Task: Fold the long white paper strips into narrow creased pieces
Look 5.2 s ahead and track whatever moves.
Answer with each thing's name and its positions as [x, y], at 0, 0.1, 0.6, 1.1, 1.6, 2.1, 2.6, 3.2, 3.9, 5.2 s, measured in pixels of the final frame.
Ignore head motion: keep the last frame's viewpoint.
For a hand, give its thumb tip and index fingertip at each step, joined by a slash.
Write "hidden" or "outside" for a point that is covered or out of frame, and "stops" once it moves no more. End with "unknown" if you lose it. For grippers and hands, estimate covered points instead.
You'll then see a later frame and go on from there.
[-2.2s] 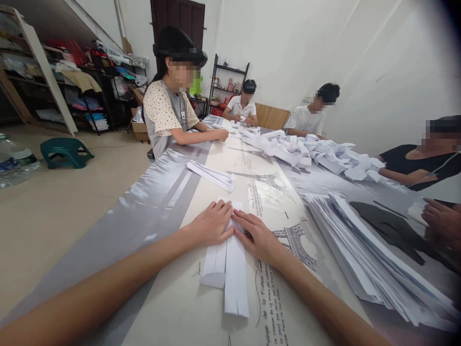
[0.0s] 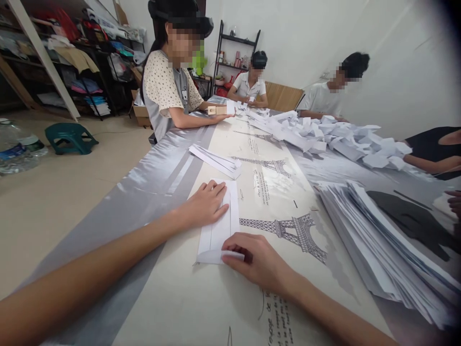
folded white paper strip: [231, 219] [232, 220] [232, 219] [233, 219] [233, 217] [232, 218] [232, 211] [238, 201] stops
left hand: [228, 205]/[229, 190] [228, 205]/[228, 190] [228, 205]/[228, 190] [228, 205]/[229, 192] [227, 205]/[229, 191] [227, 204]/[228, 192] [226, 199]/[231, 191] [239, 225]/[242, 229] stops
right hand: [227, 256]/[226, 257] [227, 257]/[223, 253] [229, 264]/[231, 274] [236, 266]/[226, 268] [234, 257]/[222, 262] [231, 271]/[231, 266] [241, 242]/[237, 247] [251, 226]/[245, 230] [254, 227]/[248, 231] [254, 230]/[251, 234]

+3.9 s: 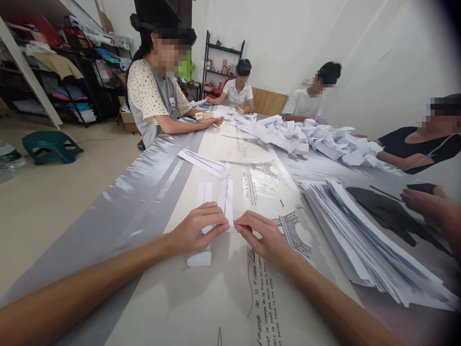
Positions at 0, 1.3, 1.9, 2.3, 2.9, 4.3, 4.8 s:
folded white paper strip: [225, 204] [225, 204] [226, 204] [225, 215] [186, 176] [202, 166] [202, 163]
left hand: [227, 226]/[227, 234] [227, 227]/[228, 234] [224, 230]/[227, 234] [217, 216]/[222, 218] [192, 186]/[191, 188] [206, 180]/[208, 177] [216, 179]/[215, 175]
right hand: [241, 228]/[235, 232] [241, 231]/[238, 235] [238, 234]/[234, 234] [248, 225]/[235, 227] [236, 229]/[226, 227] [344, 195]/[350, 187] [347, 210]/[346, 211]

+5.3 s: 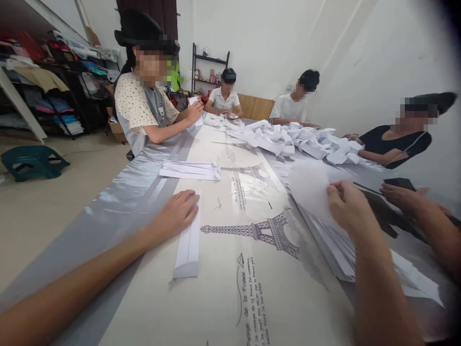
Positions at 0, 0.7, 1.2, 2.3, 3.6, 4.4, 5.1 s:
long white paper sheet: [324, 200] [221, 241] [214, 232] [213, 247] [222, 248] [215, 203] [210, 205]
left hand: [196, 208]/[200, 203] [214, 214]/[209, 212] [210, 212]/[202, 203] [211, 209]/[209, 230] [202, 203]/[214, 215] [191, 198]/[179, 208] [175, 190]/[182, 198]
right hand: [327, 188]/[326, 190] [227, 222]/[231, 215] [221, 242]/[223, 208] [219, 228]/[215, 223] [221, 223]/[213, 250] [249, 208]/[242, 205] [245, 228]/[231, 216]

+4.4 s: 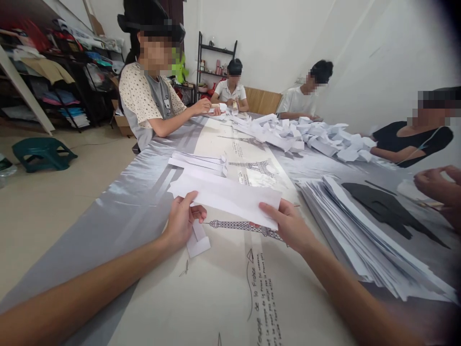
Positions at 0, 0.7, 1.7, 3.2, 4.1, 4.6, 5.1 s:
long white paper sheet: [225, 197] [221, 199] [231, 227] [233, 226] [228, 228] [216, 209] [212, 205]
left hand: [202, 192]/[189, 201] [185, 182]/[192, 191] [217, 203]/[210, 224] [225, 215]/[219, 187] [218, 202]/[218, 203] [212, 198]/[207, 204] [206, 192]/[202, 191]
right hand: [261, 203]/[252, 200] [255, 223]/[242, 211] [242, 223]/[243, 233] [239, 224]/[231, 224] [236, 231]/[238, 228] [245, 225]/[240, 222] [250, 215]/[248, 214]

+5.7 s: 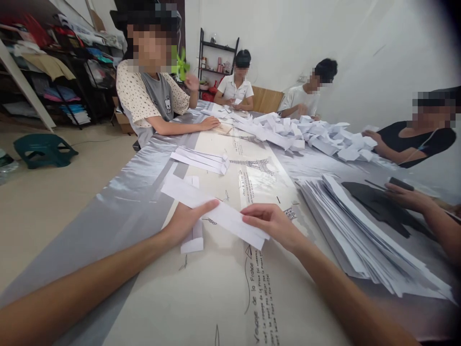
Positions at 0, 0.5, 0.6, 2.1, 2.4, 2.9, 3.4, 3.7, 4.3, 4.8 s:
long white paper sheet: [215, 210] [224, 223] [224, 224] [225, 207] [226, 207] [225, 209] [227, 212] stops
left hand: [217, 201]/[213, 200] [220, 202]/[220, 207] [218, 197]/[219, 204] [194, 207]/[199, 209] [202, 204]/[200, 208] [195, 207]/[196, 212] [210, 216]/[214, 219] [209, 209]/[209, 213] [212, 215]/[211, 214] [203, 209]/[212, 211]
right hand: [245, 218]/[240, 217] [236, 229]/[236, 235] [234, 229]/[234, 236] [261, 216]/[257, 219] [259, 213]/[258, 220] [259, 220]/[254, 225] [251, 221]/[245, 227] [251, 216]/[240, 213] [244, 222]/[236, 221] [246, 214]/[242, 220]

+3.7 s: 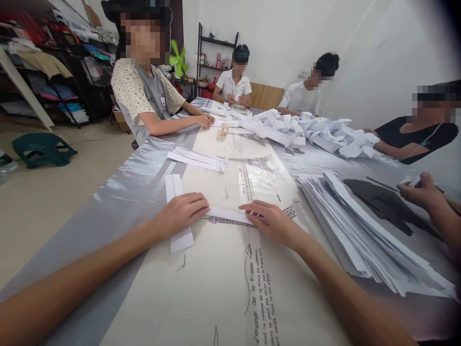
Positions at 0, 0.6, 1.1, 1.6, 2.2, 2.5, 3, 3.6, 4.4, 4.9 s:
long white paper sheet: [224, 213] [224, 211] [225, 212] [225, 216] [226, 219] [225, 219] [230, 221] [229, 220] [222, 220] [222, 220]
left hand: [207, 208]/[207, 212] [210, 214]/[210, 213] [202, 208]/[210, 210] [207, 207]/[210, 211] [211, 220]/[220, 220] [208, 221]/[218, 218] [204, 222]/[217, 218] [209, 223]/[218, 218] [216, 225]/[223, 220] [216, 227]/[226, 219]
right hand: [251, 215]/[239, 212] [243, 221]/[235, 220] [245, 213]/[241, 219] [246, 212]/[257, 225] [246, 220]/[235, 221] [245, 225]/[229, 221] [256, 223]/[255, 234] [262, 222]/[261, 224] [234, 228]/[223, 226] [236, 224]/[227, 230]

